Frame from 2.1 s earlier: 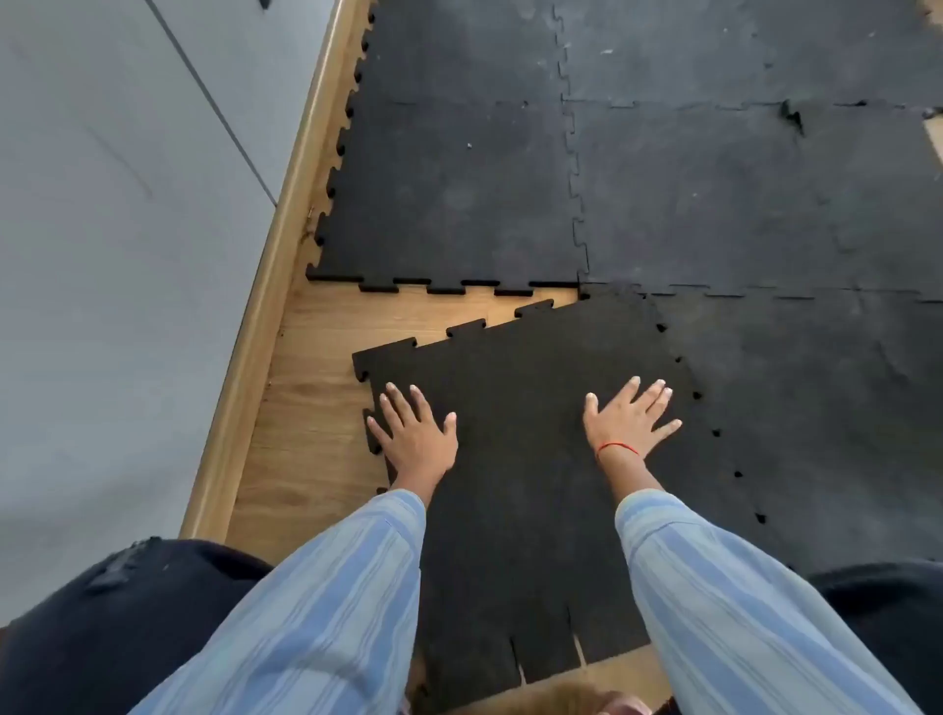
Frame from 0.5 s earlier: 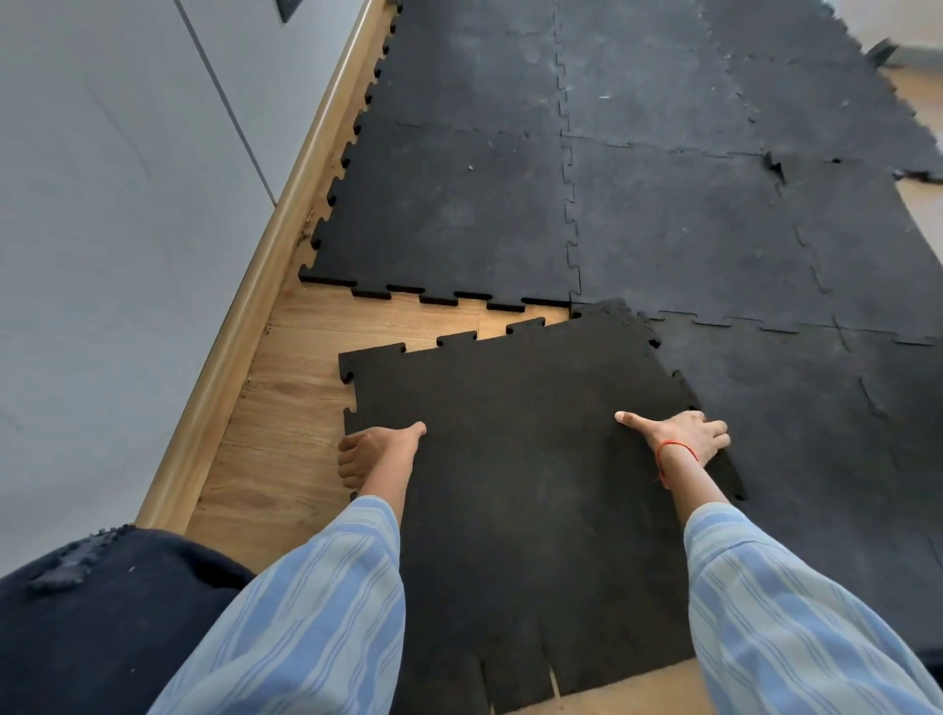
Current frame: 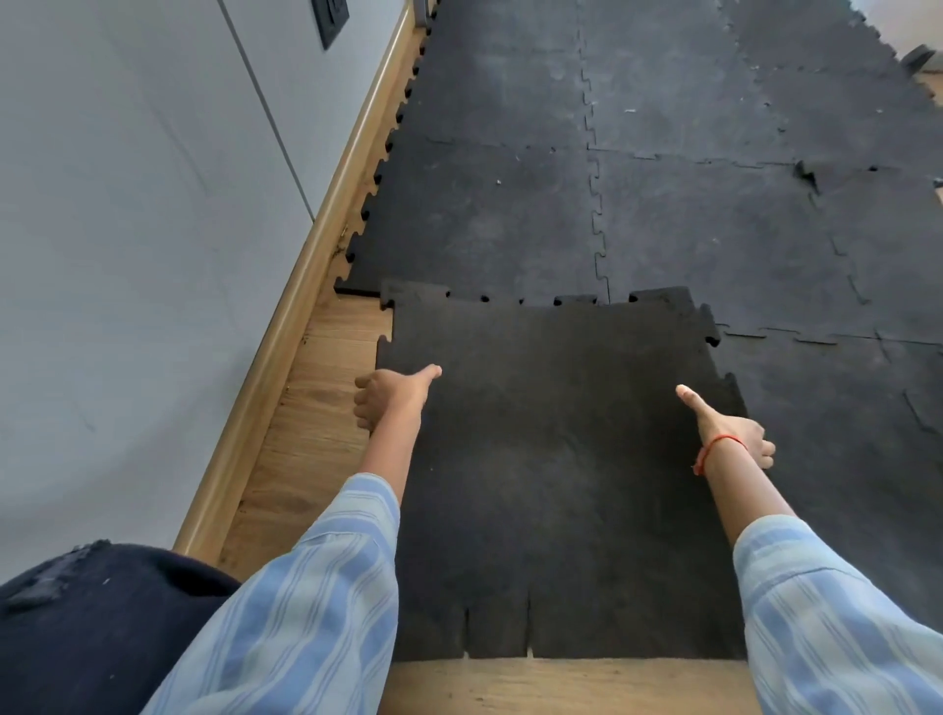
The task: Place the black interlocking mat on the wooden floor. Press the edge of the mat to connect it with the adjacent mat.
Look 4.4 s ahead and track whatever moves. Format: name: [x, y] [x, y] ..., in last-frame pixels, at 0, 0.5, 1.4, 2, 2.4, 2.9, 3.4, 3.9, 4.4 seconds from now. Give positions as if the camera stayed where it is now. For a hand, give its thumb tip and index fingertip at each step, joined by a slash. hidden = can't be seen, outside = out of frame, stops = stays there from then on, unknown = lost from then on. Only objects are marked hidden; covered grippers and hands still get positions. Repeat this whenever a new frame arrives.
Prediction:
black interlocking floor mat: [554, 453] [477, 419] [473, 425] [481, 431] [474, 427] [456, 440] [457, 446] [455, 438] [461, 433]
left hand: [437, 370]/[372, 390] [379, 326]/[305, 318] [460, 455]/[404, 379] [455, 427]/[398, 366] [408, 409]/[339, 363] [387, 430]/[318, 380] [385, 440]/[314, 389] [413, 393]/[354, 344] [408, 399]/[358, 337]
right hand: [683, 386]/[741, 440] [581, 373]/[624, 408] [536, 439]/[614, 383] [536, 436]/[613, 372] [540, 404]/[615, 373] [532, 410]/[597, 391] [537, 405]/[579, 400] [495, 393]/[547, 350] [534, 354]/[574, 297]

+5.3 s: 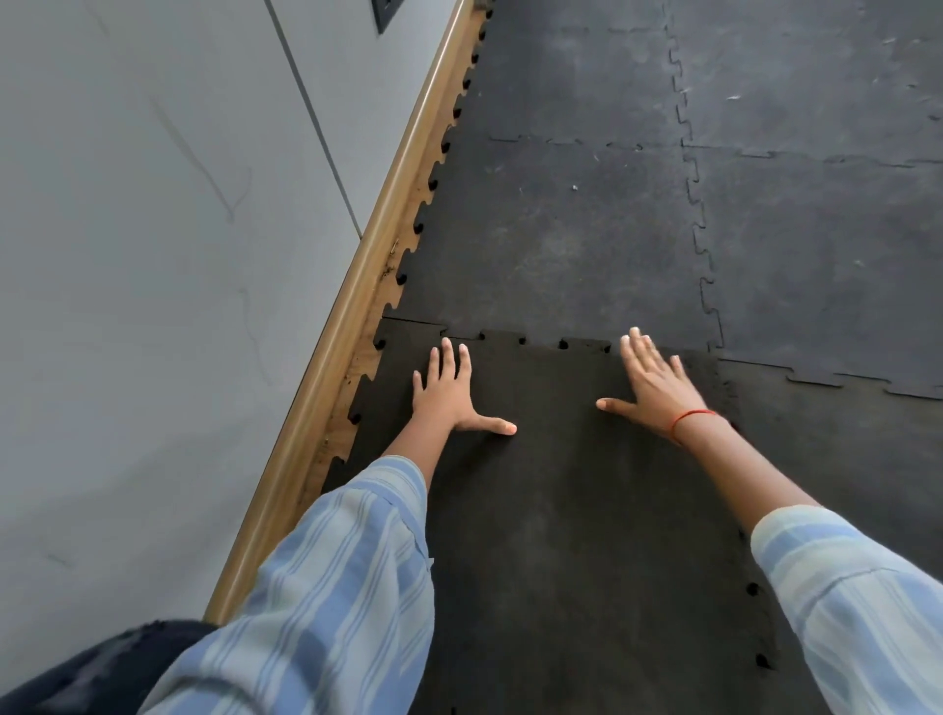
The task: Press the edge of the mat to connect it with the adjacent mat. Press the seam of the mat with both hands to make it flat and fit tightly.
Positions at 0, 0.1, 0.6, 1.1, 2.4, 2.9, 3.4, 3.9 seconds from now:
black interlocking floor mat: [545, 510] [544, 507] [535, 503] [531, 504] [521, 510] stops
left hand: [514, 429]/[460, 344] [513, 429]/[454, 341] [513, 432]/[506, 337] [511, 430]/[472, 331] [649, 399]/[648, 359] [683, 425]/[687, 385] [698, 446]/[709, 407] [714, 483]/[723, 436]
right hand: [595, 399]/[626, 336] [558, 400]/[582, 339] [534, 407]/[521, 345] [534, 408]/[570, 348] [671, 393]/[686, 363] [707, 443]/[732, 413] [716, 470]/[742, 440] [722, 511]/[756, 480]

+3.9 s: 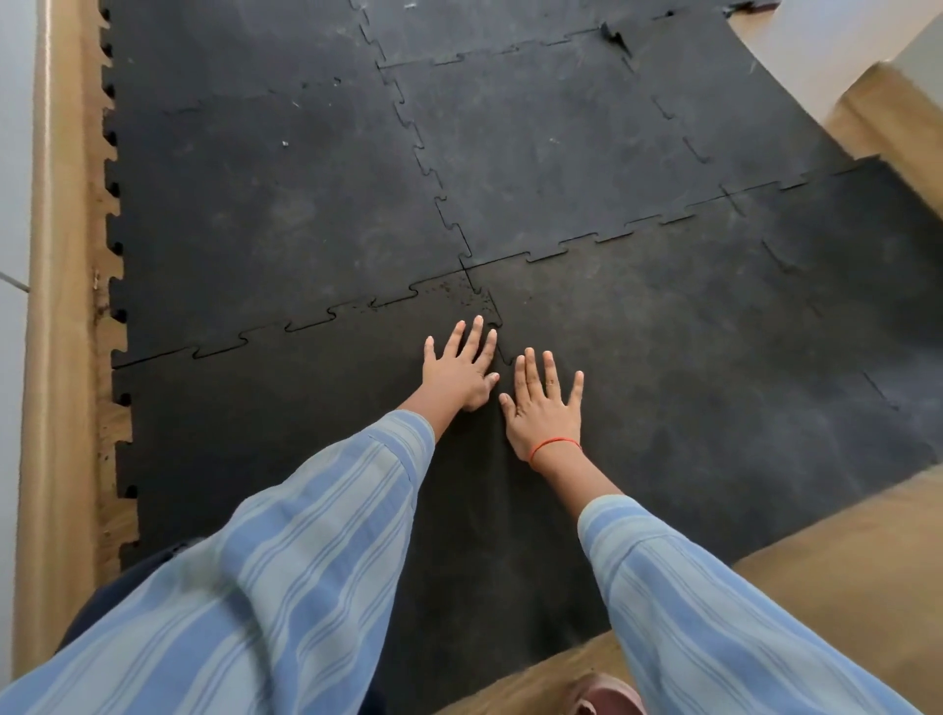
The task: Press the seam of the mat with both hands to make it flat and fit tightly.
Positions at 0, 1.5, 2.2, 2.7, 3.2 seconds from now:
left hand: [496, 372]/[491, 329] [496, 404]/[500, 361] [460, 360]/[461, 323] [400, 347]/[396, 313] [291, 372]/[260, 335]
right hand: [506, 392]/[523, 355] [509, 475]/[522, 431] [478, 364]/[484, 325] [414, 328]/[411, 294] [322, 369]/[331, 319]

